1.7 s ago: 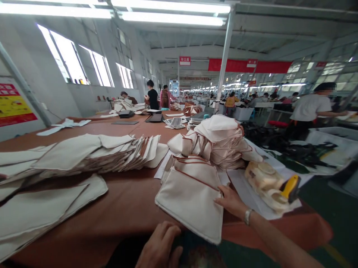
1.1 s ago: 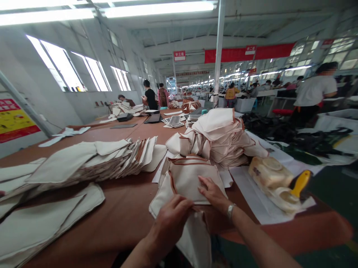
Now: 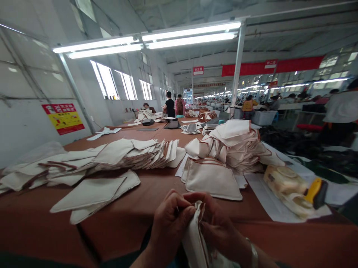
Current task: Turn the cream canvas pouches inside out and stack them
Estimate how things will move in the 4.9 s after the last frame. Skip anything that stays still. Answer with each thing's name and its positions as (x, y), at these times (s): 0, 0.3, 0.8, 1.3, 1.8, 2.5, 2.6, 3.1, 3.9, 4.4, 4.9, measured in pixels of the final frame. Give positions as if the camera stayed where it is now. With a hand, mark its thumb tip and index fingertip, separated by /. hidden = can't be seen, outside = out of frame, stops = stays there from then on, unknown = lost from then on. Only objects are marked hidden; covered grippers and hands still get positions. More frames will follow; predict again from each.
cream canvas pouch with brown trim: (195, 240) (186, 243) (192, 260) (199, 262) (201, 265) outside outside outside outside outside outside
left hand: (192, 209)/(189, 215) (186, 208)/(181, 215) (189, 231)/(191, 228) (198, 233)/(197, 237) (202, 240)/(199, 246) (203, 245)/(199, 251) (201, 243)/(197, 250) (198, 242)/(197, 246) (204, 231)/(194, 259) (212, 255)/(198, 267) (206, 237)/(198, 256)
right hand: (198, 224)/(190, 200) (195, 225)/(190, 215) (199, 230)/(200, 234) (202, 230)/(203, 243) (208, 232)/(206, 239) (208, 240)/(210, 249) (208, 238)/(209, 246) (200, 241)/(203, 240) (211, 251)/(209, 260) (218, 235)/(211, 242) (213, 243)/(221, 260)

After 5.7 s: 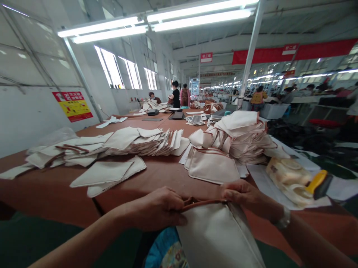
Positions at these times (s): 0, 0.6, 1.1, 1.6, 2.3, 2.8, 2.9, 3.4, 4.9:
cream canvas pouch with brown trim: (215, 237) (181, 235) (183, 237) (196, 223) (199, 225) (200, 227) (200, 230) (202, 240) (200, 235)
right hand: (224, 190)/(223, 204) (205, 203)/(210, 208) (192, 216)/(195, 213) (199, 198)/(203, 207) (198, 201)/(200, 205) (206, 210)/(201, 214) (207, 212)/(202, 216) (212, 206)/(214, 223) (202, 204)/(198, 215)

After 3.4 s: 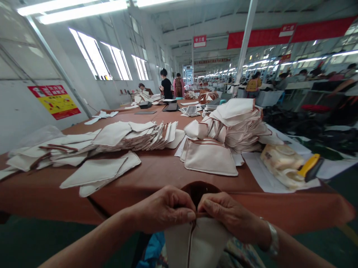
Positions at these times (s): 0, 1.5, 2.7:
left hand: (198, 217)/(191, 225) (180, 210)/(185, 209) (187, 203)/(187, 210)
right hand: (205, 203)/(208, 220) (196, 200)/(192, 211) (200, 213)/(200, 219)

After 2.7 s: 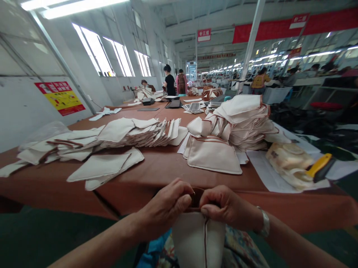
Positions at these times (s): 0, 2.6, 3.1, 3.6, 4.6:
small stack of cream canvas pouches: (213, 155) (191, 153) (169, 168) (175, 169) (175, 169)
cream canvas pouch with brown trim: hidden (216, 139) (216, 139) (212, 149) (185, 205)
right hand: (204, 211)/(204, 217) (188, 146)/(185, 140) (194, 149)/(194, 146) unknown

